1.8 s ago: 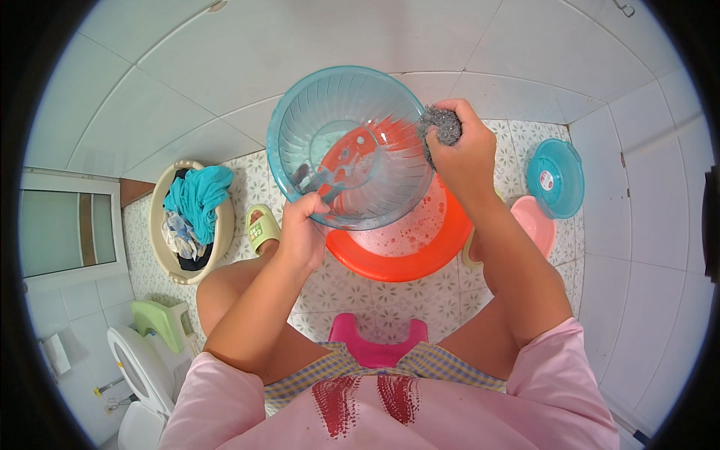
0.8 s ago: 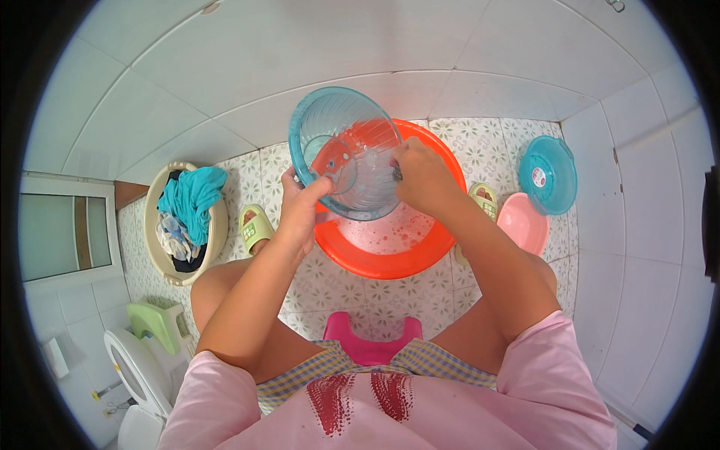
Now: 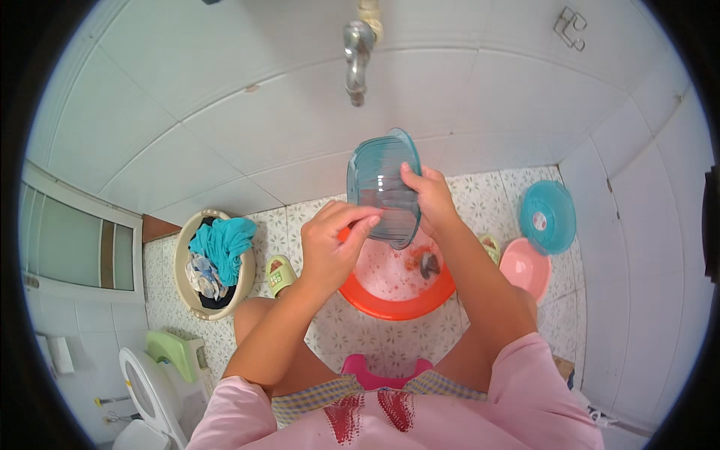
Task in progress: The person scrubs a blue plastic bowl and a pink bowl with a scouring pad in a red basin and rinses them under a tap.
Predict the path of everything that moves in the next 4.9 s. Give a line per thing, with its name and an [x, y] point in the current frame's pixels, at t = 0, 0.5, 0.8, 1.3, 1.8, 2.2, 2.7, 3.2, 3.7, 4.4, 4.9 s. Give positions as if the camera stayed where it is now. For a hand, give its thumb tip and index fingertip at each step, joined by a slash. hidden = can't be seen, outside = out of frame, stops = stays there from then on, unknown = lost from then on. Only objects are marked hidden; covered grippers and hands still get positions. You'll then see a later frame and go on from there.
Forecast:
translucent blue ribbed bowl: [382, 188] [364, 173] [356, 183] [349, 197] [358, 210] [368, 201] [381, 155] [390, 166] [374, 170] [365, 158] [355, 159]
metal tap handle: [356, 43] [353, 44] [361, 39] [362, 30] [376, 44] stops
left hand: [368, 215]/[371, 209] [356, 63]/[351, 84] [375, 62]/[368, 81] [405, 59]/[390, 78] [382, 152]/[382, 150] [377, 138]/[373, 131] [376, 165]/[368, 138] [329, 167]/[328, 168] [329, 150]/[343, 156] [385, 213]/[393, 191] [328, 197]/[299, 168]
right hand: [403, 164]/[391, 171] [388, 143]/[380, 157] [387, 144]/[376, 150] [379, 149]/[368, 154] [394, 155]/[383, 165] [388, 147]/[374, 156] [405, 134]/[383, 131] [444, 158]/[425, 155] [425, 149]/[406, 152] [417, 136]/[407, 144] [394, 179]/[393, 162]

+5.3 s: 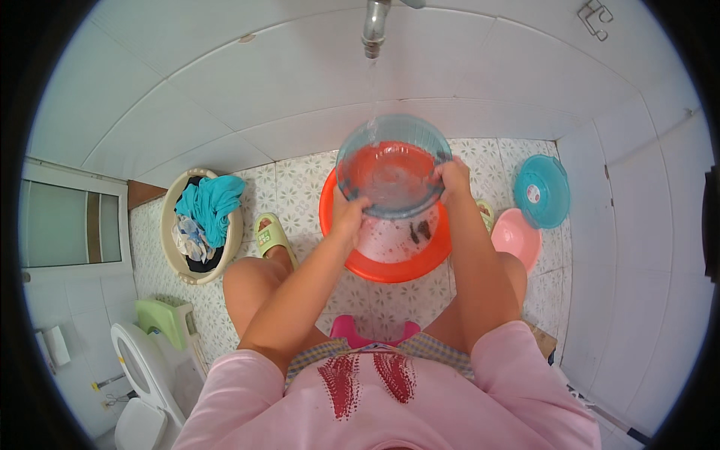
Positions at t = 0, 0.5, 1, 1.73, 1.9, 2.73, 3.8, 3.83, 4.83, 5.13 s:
translucent blue ribbed bowl: [394, 165] [410, 156] [391, 155] [379, 171] [397, 157] [380, 141] [403, 142] [398, 141] [413, 205] [407, 204]
left hand: [365, 198]/[354, 178] [370, 191]/[369, 169] [348, 172]/[349, 139] [350, 187]/[336, 162] [362, 189]/[354, 152] [371, 139]/[373, 141] [341, 154]/[364, 157] [348, 151]/[368, 151] [402, 189]/[405, 178] [393, 182]/[403, 174]
right hand: [433, 173]/[432, 157] [438, 174]/[442, 155] [413, 179]/[416, 171] [409, 191]/[411, 182] [419, 179]/[420, 173] [427, 131]/[431, 134] [406, 132]/[397, 133] [403, 132]/[392, 133] [478, 243]/[488, 243] [497, 240]/[503, 240]

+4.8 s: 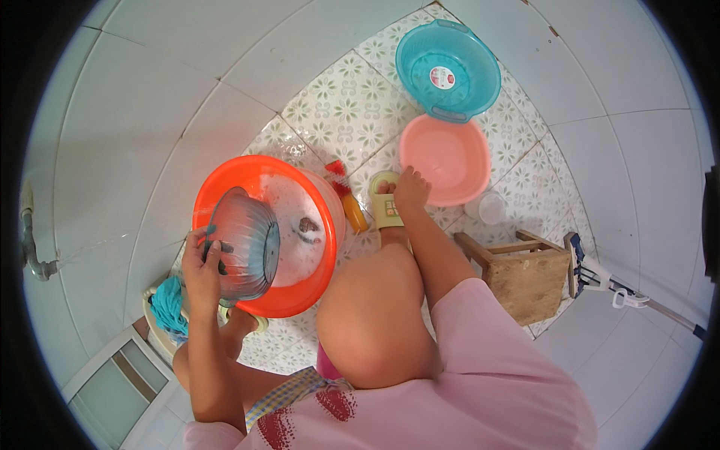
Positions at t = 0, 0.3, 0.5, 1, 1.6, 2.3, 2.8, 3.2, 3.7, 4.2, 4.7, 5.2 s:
translucent blue ribbed bowl: [243, 243] [230, 253] [212, 271] [195, 321] [193, 311] [191, 307] [218, 319] [185, 297] [190, 306] [186, 301] [202, 260] [221, 189]
pink plastic bowl: [444, 159] [399, 163] [362, 128] [139, 245] [136, 218] [131, 230] [186, 235] [168, 201] [185, 206] [183, 192] [165, 168] [214, 98]
left hand: [216, 242]/[214, 227] [199, 249]/[201, 235] [186, 281]/[192, 275] [179, 336]/[173, 330] [181, 327]/[178, 322] [145, 275]/[158, 284] [176, 291]/[195, 297] [181, 314]/[179, 302] [175, 312]/[177, 307] [172, 314]/[176, 309] [160, 263]/[136, 238] [169, 189]/[159, 176]
right hand: [397, 183]/[410, 173] [400, 178]/[410, 172] [400, 152]/[407, 146] [135, 209]/[142, 198] [108, 184]/[109, 168] [120, 264]/[113, 239] [225, 188]/[216, 153] [200, 182]/[197, 163] [210, 194]/[213, 179] [191, 156]/[195, 138] [202, 240]/[141, 261] [223, 147]/[179, 141]

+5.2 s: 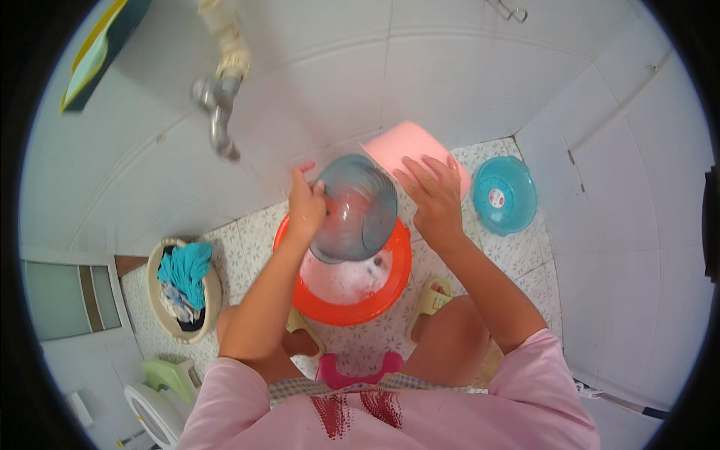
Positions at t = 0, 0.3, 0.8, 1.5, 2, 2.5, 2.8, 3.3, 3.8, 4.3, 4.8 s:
translucent blue ribbed bowl: [353, 208] [408, 218] hidden hidden hidden hidden hidden hidden hidden hidden hidden
pink plastic bowl: [415, 159] [477, 149] [657, 76] hidden [587, 83] [534, 77] [495, 72] [492, 57] stops
blue basin with sticker: [504, 195] [504, 195] [504, 195] [504, 195] [504, 195] [504, 195] [504, 195] [504, 195] [505, 204] [410, 204] [312, 230]
left hand: [320, 183]/[314, 167] [404, 171]/[397, 165] unknown
right hand: [418, 193]/[400, 172] [473, 158]/[473, 133] unknown

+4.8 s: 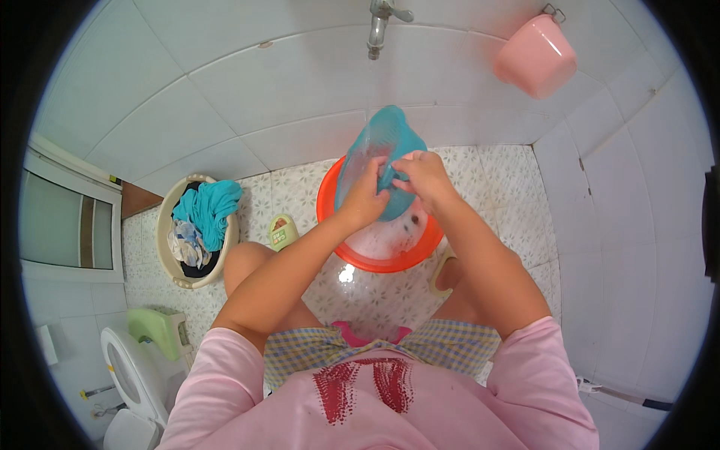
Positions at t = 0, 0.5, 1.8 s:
blue basin with sticker: [380, 161] [368, 168] [346, 198]
left hand: [388, 193]/[386, 161] [355, 173]/[361, 157] [333, 170]/[325, 170]
right hand: [393, 163]/[395, 163] [389, 16]/[415, 33] [453, 231]/[453, 230]

